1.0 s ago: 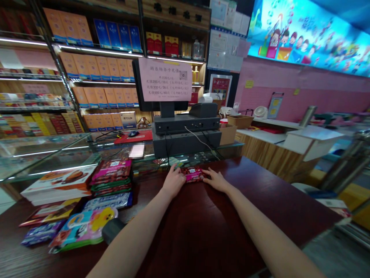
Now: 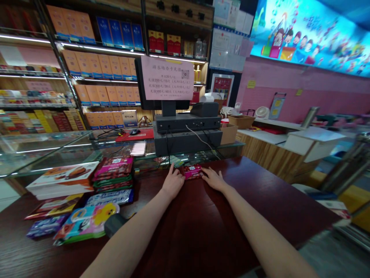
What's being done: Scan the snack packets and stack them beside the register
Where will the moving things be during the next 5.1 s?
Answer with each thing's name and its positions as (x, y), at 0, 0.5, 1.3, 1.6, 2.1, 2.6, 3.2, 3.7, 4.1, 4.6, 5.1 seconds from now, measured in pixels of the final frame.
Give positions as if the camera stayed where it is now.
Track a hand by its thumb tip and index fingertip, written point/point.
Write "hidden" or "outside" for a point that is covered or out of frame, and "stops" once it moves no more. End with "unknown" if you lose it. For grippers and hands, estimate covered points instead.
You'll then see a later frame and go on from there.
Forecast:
magenta and brown snack packet: (114, 166) (114, 166) (114, 166) (114, 166) (114, 166) (114, 166) (111, 166) (111, 166) (114, 169) (122, 171) (129, 172)
left hand: (181, 179)/(183, 181) (179, 178)/(183, 175) (148, 172)/(157, 164) (134, 172)/(142, 164) (114, 173)/(121, 162) (105, 175)/(106, 164) (103, 176)/(103, 166) (104, 177)/(104, 166) (106, 178)/(109, 170) (113, 185)/(114, 172) (114, 190)/(120, 174)
right hand: (202, 176)/(199, 168) (204, 176)/(200, 167) (180, 177)/(174, 167) (169, 177)/(162, 167) (150, 176)/(142, 166) (136, 176)/(129, 166) (127, 173)/(126, 164) (126, 173)/(126, 163) (130, 176)/(130, 165) (140, 182)/(138, 167) (149, 187)/(143, 169)

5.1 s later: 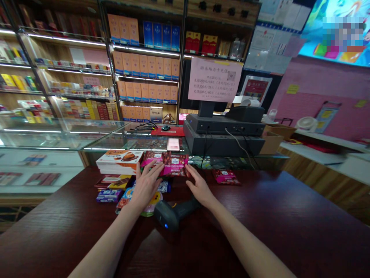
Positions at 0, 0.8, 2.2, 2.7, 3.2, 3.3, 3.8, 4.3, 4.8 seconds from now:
magenta and brown snack packet: (174, 164) (182, 168) (181, 180) (181, 178) (179, 179) (179, 179) (178, 180) (172, 179) (160, 171)
left hand: (160, 178)/(166, 165) (163, 181)/(168, 171) (162, 176)/(167, 168) (171, 189)/(167, 159) (167, 187)/(167, 160) (166, 186)/(167, 161) (165, 186)/(169, 162) (162, 184)/(165, 162) (151, 179)/(150, 158)
right hand: (188, 182)/(184, 164) (195, 180)/(190, 168) (191, 174)/(191, 176) (192, 170)/(191, 173) (189, 171)/(189, 174) (189, 171)/(188, 174) (188, 171)/(187, 175) (187, 173)/(184, 172) (187, 181)/(184, 175)

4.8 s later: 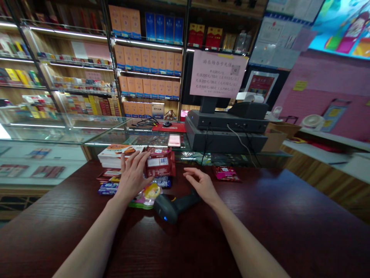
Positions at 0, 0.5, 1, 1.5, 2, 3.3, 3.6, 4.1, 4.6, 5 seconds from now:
black handheld barcode scanner: (173, 207) (173, 207) (172, 207) (172, 207) (176, 199) (180, 180) (178, 189) (180, 199) stops
left hand: (151, 173)/(150, 153) (147, 171)/(144, 152) (147, 171)/(144, 152) (147, 171)/(143, 152) (147, 171)/(143, 151) (146, 170)/(144, 152) (147, 171)/(144, 151) (147, 171)/(144, 152) (147, 171)/(145, 152) (152, 172)/(151, 153)
right hand: (187, 176)/(184, 170) (184, 207)/(178, 180) (184, 216)/(170, 189) (183, 217)/(172, 196) (185, 210)/(176, 193) (186, 192)/(182, 177) (185, 201)/(180, 183) (189, 209)/(182, 193) (189, 211)/(182, 193) (186, 185)/(183, 179)

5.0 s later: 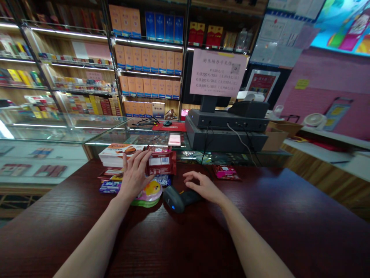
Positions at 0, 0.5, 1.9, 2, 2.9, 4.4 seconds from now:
magenta and brown snack packet: (161, 164) (171, 168) (177, 172) (177, 172) (173, 166) (176, 163)
left hand: (152, 171)/(151, 152) (162, 176)/(162, 155) (165, 177)/(167, 158) (162, 174)/(167, 158) (153, 170)/(158, 168) (161, 171)/(165, 163)
right hand: (186, 184)/(183, 177) (185, 176)/(184, 167) (189, 172)/(187, 175) (189, 172)/(187, 175) (190, 175)/(185, 164) (187, 176)/(189, 161)

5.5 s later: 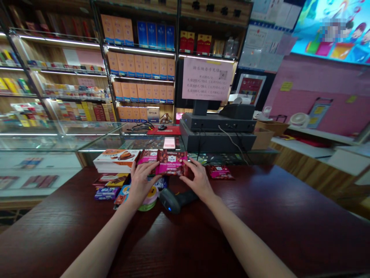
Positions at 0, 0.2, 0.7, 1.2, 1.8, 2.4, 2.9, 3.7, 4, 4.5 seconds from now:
magenta and brown snack packet: (172, 163) (172, 163) (177, 163) (185, 163) (197, 163) (207, 162) (215, 165) (220, 166) stops
left hand: (159, 174)/(159, 163) (160, 174)/(160, 163) (165, 174)/(166, 163) (172, 173)/(174, 163) (185, 172)/(188, 161) (195, 171)/(199, 161) (203, 173)/(206, 163) (211, 175)/(212, 165) stops
right hand: (182, 176)/(182, 160) (183, 176)/(183, 160) (188, 176)/(188, 161) (195, 176)/(196, 161) (207, 176)/(208, 161) (217, 176)/(218, 162) (224, 177)/(225, 163) (231, 178)/(229, 165) stops

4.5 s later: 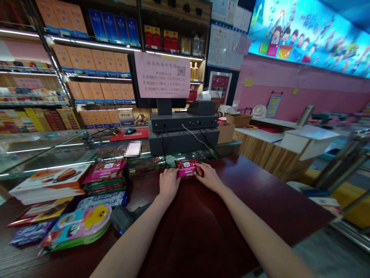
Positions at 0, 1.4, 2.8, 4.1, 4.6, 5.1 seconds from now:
left hand: (179, 178)/(179, 169) (180, 177)/(179, 171) (163, 176)/(164, 170) (117, 178)/(122, 169) (103, 183)/(108, 173) (94, 186)/(96, 176)
right hand: (198, 176)/(195, 164) (197, 177)/(196, 166) (183, 180)/(179, 168) (150, 184)/(144, 171) (137, 187)/(130, 174) (128, 188)/(120, 174)

